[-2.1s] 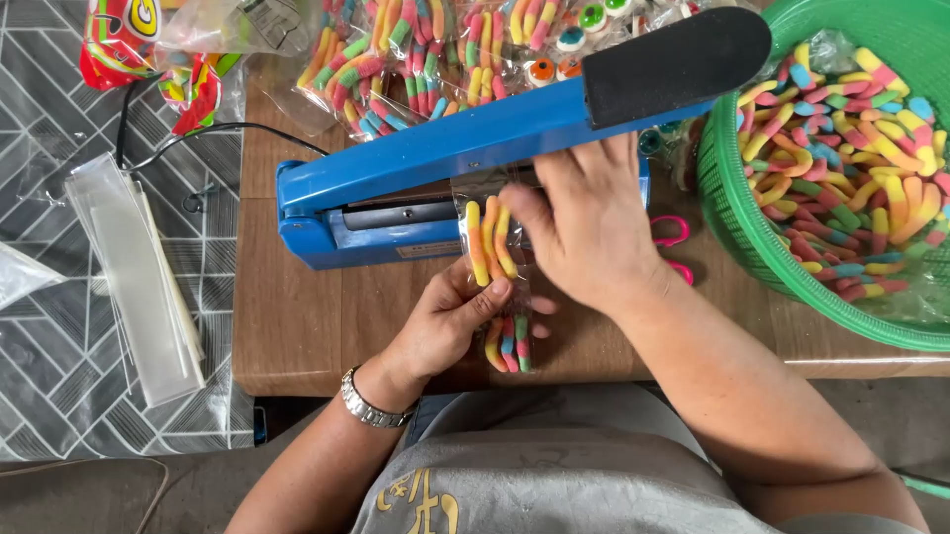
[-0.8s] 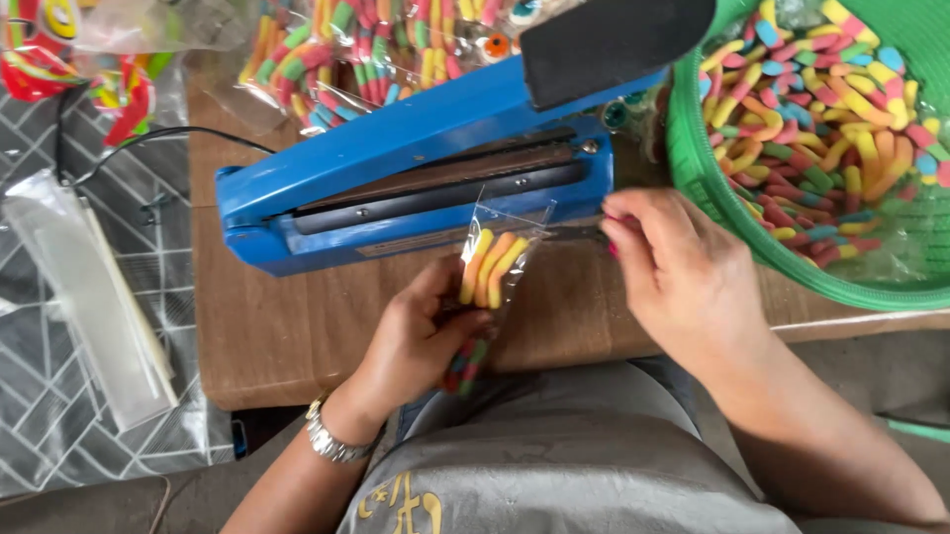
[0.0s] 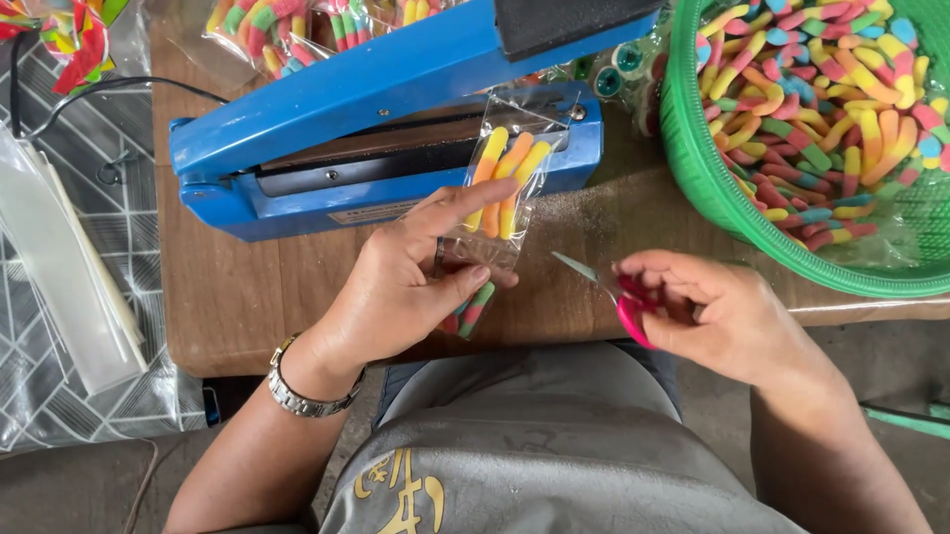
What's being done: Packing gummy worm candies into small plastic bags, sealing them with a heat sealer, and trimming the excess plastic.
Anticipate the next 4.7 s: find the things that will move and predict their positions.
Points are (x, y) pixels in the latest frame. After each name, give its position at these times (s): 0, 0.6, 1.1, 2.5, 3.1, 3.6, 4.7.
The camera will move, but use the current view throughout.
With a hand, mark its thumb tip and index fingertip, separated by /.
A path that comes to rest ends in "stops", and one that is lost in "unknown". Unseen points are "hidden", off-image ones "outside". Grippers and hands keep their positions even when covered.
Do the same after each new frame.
clear two-pocket bag of gummy worms: (488, 230) (543, 250) (561, 261) hidden hidden hidden hidden
pink-handled scissors: (619, 294) (605, 324) (601, 327) (633, 224) stops
long clear plastic bag: hidden hidden hidden hidden (4, 279) (35, 243) (490, 300)
left hand: (485, 270)/(511, 189) (519, 307)/(571, 222) (543, 322)/(592, 238) outside outside (93, 271)/(61, 271) (473, 262)/(475, 243)
right hand: (633, 327)/(620, 272) (600, 367)/(594, 311) (588, 366)/(589, 321) (600, 312)/(621, 299) (566, 299)/(572, 286) (555, 297)/(550, 287) (496, 328)/(482, 317)

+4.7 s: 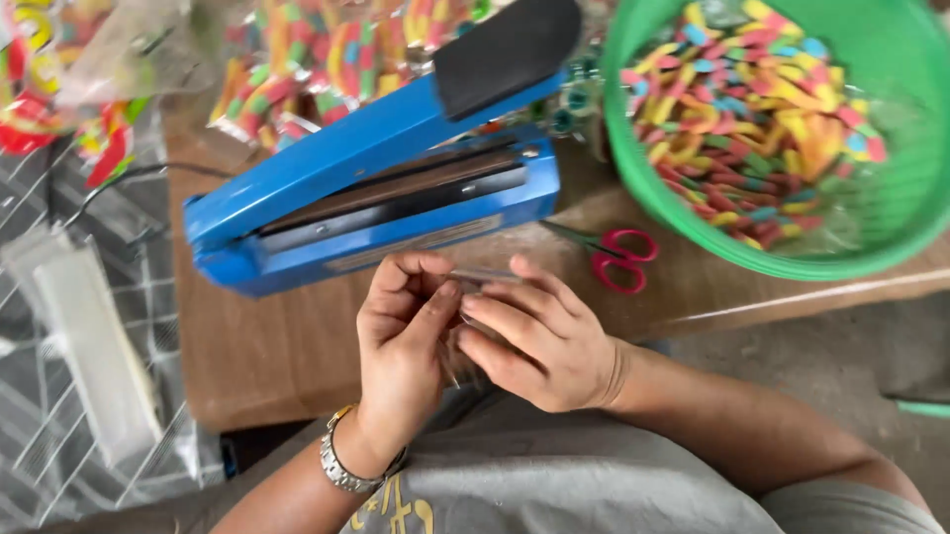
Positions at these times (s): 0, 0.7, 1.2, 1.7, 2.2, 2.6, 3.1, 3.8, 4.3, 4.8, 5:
long clear plastic bag: (463, 326) (514, 330) (546, 283) (545, 283) (540, 292) (531, 304) (530, 302) (511, 303) (523, 290) (522, 300) (521, 300)
bunch of three yellow, orange and pink gummy worms: hidden hidden hidden hidden hidden (834, 90) (763, 99) (752, 90) (710, 156) (636, 203) (629, 200)
left hand: (444, 292)/(443, 275) (531, 297)/(526, 297) (535, 288)/(530, 299) (554, 259)/(564, 270) (559, 260)/(568, 265) (557, 272)/(567, 269) (556, 269)/(566, 266) (553, 265)/(559, 262) (548, 244)/(564, 244) (546, 252)/(560, 269) (544, 251)/(560, 265)
right hand: (468, 351)/(454, 342) (545, 289)/(549, 269) (570, 273)/(597, 277) (746, 173)/(731, 182) (781, 111)/(822, 94) (810, 103)/(832, 85) (743, 117)/(754, 92) (752, 117)/(757, 83) (738, 174)/(741, 134) (676, 201)/(656, 171) (667, 205)/(643, 178)

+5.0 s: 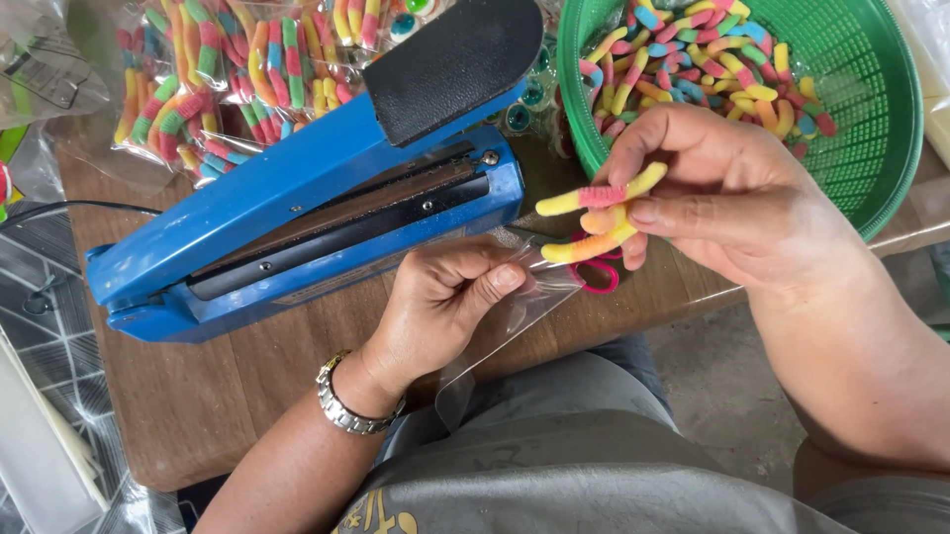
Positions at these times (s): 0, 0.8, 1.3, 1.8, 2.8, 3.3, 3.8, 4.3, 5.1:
bunch of three yellow, orange and pink gummy worms: (600, 214) (595, 250) (570, 240) (585, 244) (572, 237) (576, 236) (574, 245) (541, 254) (544, 250)
left hand: (517, 276)/(535, 284) (516, 275)/(536, 283) (511, 272)/(535, 276) (517, 279)/(534, 249) (526, 291)/(534, 252) (531, 299)/(537, 238) (538, 302)/(539, 236) (539, 289)/(538, 244) (524, 282)/(529, 247)
right hand: (640, 215)/(612, 188) (638, 234)/(606, 221) (594, 236)/(581, 214) (605, 247)/(585, 227) (579, 232)/(570, 214) (585, 255)/(578, 217) (571, 262)/(569, 236) (548, 257)/(548, 244) (565, 231)/(551, 226)

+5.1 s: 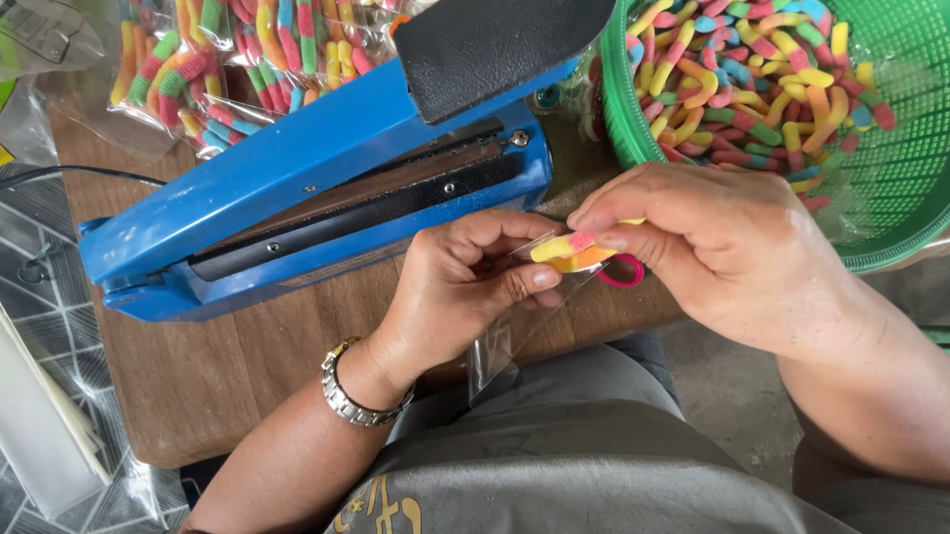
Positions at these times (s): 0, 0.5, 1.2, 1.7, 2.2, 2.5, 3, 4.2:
long clear plastic bag: (517, 319) (520, 314) (508, 320) (502, 316) (519, 317) (521, 311) (532, 281) (638, 177)
bunch of three yellow, orange and pink gummy worms: (579, 248) (558, 245) (533, 242) (520, 240) (528, 257) (530, 260) (534, 261) (558, 267)
left hand: (553, 280)/(558, 242) (559, 282)/(551, 235) (555, 268)/(528, 188) (532, 245)/(492, 157) (567, 309)/(546, 276) (566, 301)/(550, 261) (565, 294)/(560, 218) (564, 315)/(551, 292)
right hand: (604, 229)/(588, 221) (585, 220)/(551, 199) (554, 223)/(526, 203) (534, 252)/(501, 203) (539, 236)/(533, 216) (527, 250)/(526, 228) (561, 237)/(549, 249) (568, 242)/(584, 246)

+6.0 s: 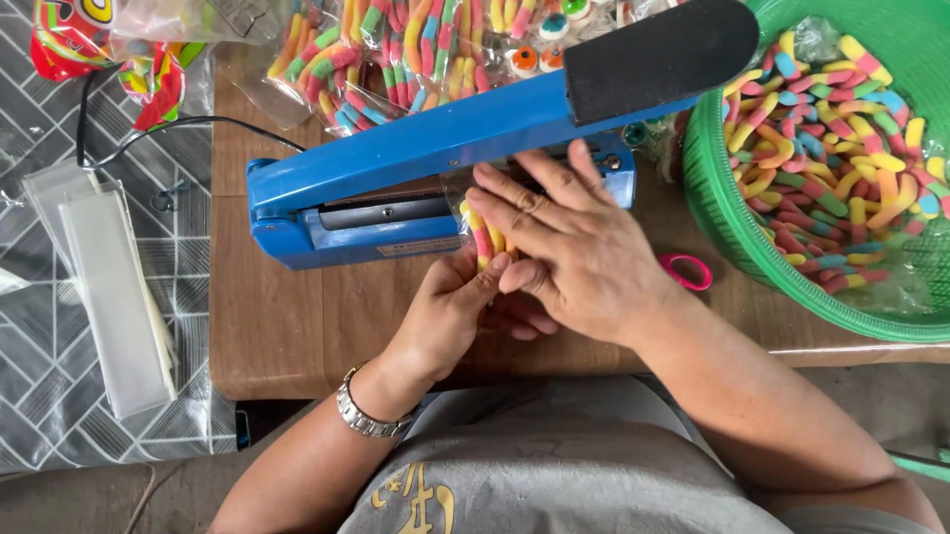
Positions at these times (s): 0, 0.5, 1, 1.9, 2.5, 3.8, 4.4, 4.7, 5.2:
blue heat sealer arm with black grip: (502, 126) (490, 125) (489, 150) (489, 166) (488, 169) (495, 158) (501, 122) stops
left hand: (504, 258)/(531, 282) (503, 250)/(527, 273) (504, 250)/(534, 268) (521, 287)/(533, 293) (518, 288)/(536, 273) (513, 291)/(536, 281) (513, 290)/(535, 274) (512, 292)/(532, 288) (514, 297)/(525, 304)
right hand: (487, 272)/(471, 187) (723, 178)/(697, 94) unknown

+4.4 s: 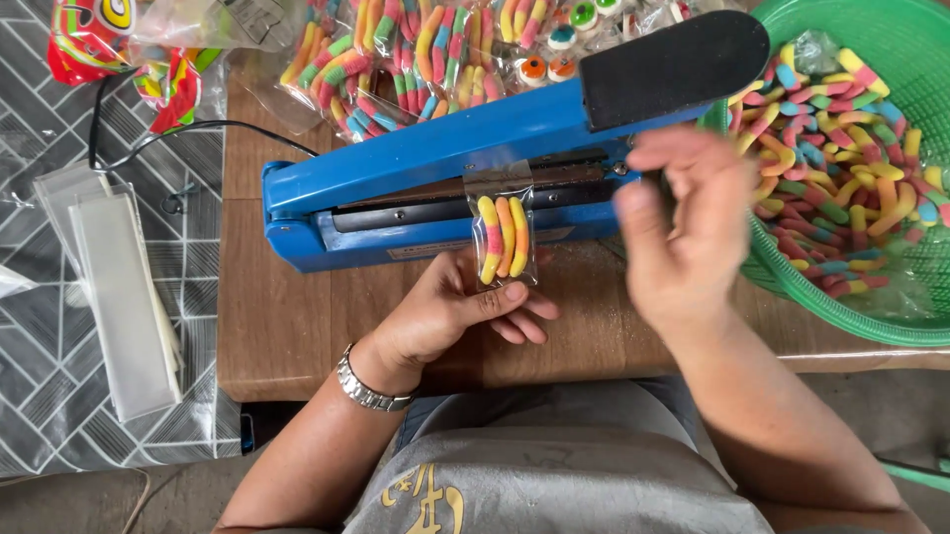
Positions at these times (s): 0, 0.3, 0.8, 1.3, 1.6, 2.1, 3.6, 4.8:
long clear plastic bag: (502, 224) (497, 224) (489, 226) (495, 229) (499, 227) (502, 228) (505, 246) (505, 247)
bunch of three yellow, orange and pink gummy worms: (503, 239) (499, 237) (492, 238) (497, 239) (500, 239) (502, 238) (508, 261) (507, 259)
blue heat sealer arm with black grip: (515, 131) (515, 131) (515, 131) (515, 131) (515, 131) (515, 131) hidden (506, 169)
left hand: (522, 292)/(542, 276) (522, 293)/(540, 290) (524, 298)/(534, 305) (517, 286)/(537, 293) (521, 287)/(528, 283) (515, 267)/(526, 277) (513, 278)/(528, 293) (517, 285)/(527, 279)
right hand: (632, 186)/(646, 168) (516, 275)/(521, 173) (466, 288)/(457, 182) (485, 279)/(479, 179) (532, 170)/(545, 142) (534, 174)/(531, 180) unknown

